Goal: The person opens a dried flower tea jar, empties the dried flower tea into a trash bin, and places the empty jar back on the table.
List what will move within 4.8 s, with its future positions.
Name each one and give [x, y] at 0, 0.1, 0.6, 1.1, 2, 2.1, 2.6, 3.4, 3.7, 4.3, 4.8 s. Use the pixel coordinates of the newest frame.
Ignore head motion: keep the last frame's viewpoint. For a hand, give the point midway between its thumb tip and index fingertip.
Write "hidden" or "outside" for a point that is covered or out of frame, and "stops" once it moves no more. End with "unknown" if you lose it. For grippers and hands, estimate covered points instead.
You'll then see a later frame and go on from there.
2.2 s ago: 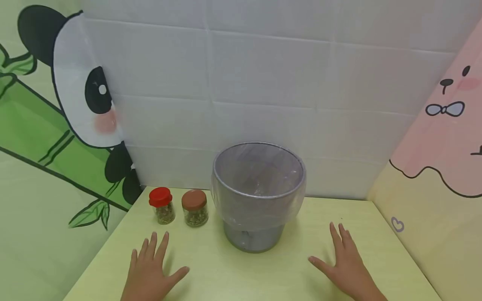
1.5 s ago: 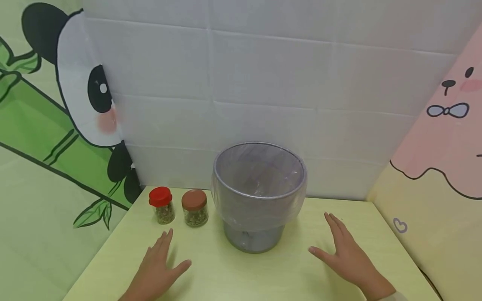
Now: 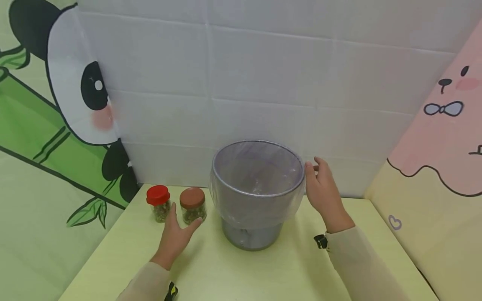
clear glass jar of dried flower tea: [194, 211] [194, 211] [194, 211] [194, 209] [193, 211] [194, 210] [193, 210] [193, 211] [194, 210] [197, 215] [198, 221]
brown jar lid: [192, 196] [192, 196] [192, 196] [192, 197] [191, 198] [192, 198] [192, 198] [190, 198] [192, 197] [195, 201] [197, 208]
left hand: [180, 209] [181, 208] [183, 204] [187, 198] [187, 201] [187, 201] [188, 202] [188, 203] [190, 201] [192, 206] [195, 213]
right hand: [304, 158] [302, 154] [288, 143] [286, 148] [287, 154] stops

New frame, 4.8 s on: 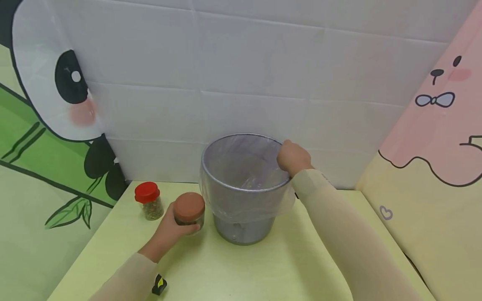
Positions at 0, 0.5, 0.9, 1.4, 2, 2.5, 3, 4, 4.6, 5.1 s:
clear glass jar of dried flower tea: [191, 219] [198, 231] [207, 238] [219, 242] [230, 253] [238, 251] [239, 243] [238, 242] [236, 241] [233, 238]
brown jar lid: [189, 206] [198, 220] [207, 227] [219, 232] [231, 243] [240, 243] [241, 233] [240, 233] stops
left hand: [186, 211] [195, 225] [206, 233] [217, 237] [230, 247] [238, 246] [239, 237] [237, 238] [236, 237] [235, 234]
right hand: [279, 152] [279, 152] [279, 151] [279, 152] [280, 152] [279, 152] [279, 152] [284, 144] [288, 149] [293, 172]

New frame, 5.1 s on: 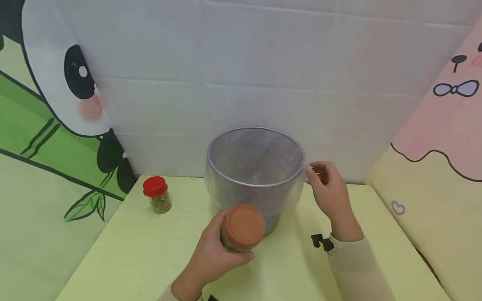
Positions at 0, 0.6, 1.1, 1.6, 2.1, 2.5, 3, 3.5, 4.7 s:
brown jar lid: [244, 227] [243, 228] [243, 227] [245, 229] [252, 234] stops
right hand: [301, 167] [291, 190] [274, 204] [259, 212] [244, 219] [239, 222] stops

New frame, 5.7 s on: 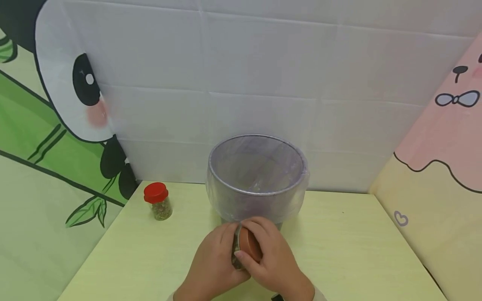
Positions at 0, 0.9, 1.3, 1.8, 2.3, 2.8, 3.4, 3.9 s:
brown jar lid: [250, 245] [250, 250] [251, 248] [252, 243] [250, 246] [252, 248] [252, 250] [259, 251]
left hand: [241, 242] [242, 248] [241, 246] [239, 245] [240, 244] [241, 246] [242, 253] [238, 258]
right hand: [231, 236] [231, 245] [232, 242] [240, 229] [231, 235] [233, 239] [232, 242] [237, 244]

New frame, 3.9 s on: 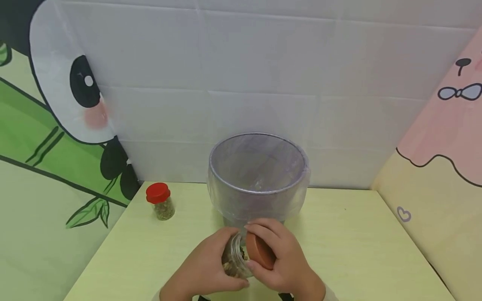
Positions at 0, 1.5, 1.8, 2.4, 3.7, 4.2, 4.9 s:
clear glass jar of dried flower tea: [236, 255] [241, 252] [241, 251] [238, 248] [230, 239] [227, 236] [225, 234]
brown jar lid: [261, 250] [295, 241] [294, 246] [297, 244] [310, 222] [307, 214] [305, 208]
left hand: [240, 257] [240, 255] [240, 253] [236, 250] [229, 238] [227, 237] [226, 234]
right hand: [239, 243] [274, 233] [273, 241] [278, 240] [294, 215] [292, 211] [291, 209]

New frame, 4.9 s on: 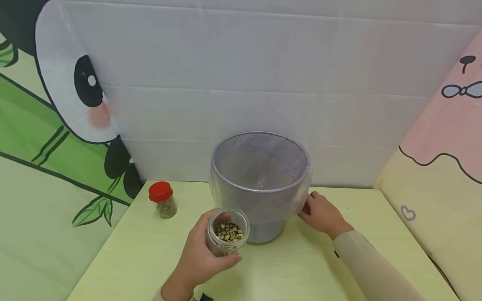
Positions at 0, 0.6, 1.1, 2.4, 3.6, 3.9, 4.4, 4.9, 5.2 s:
right hand: [293, 208] [295, 211] [295, 209] [293, 207] [293, 200] [297, 194] [302, 172] [303, 152] [298, 147]

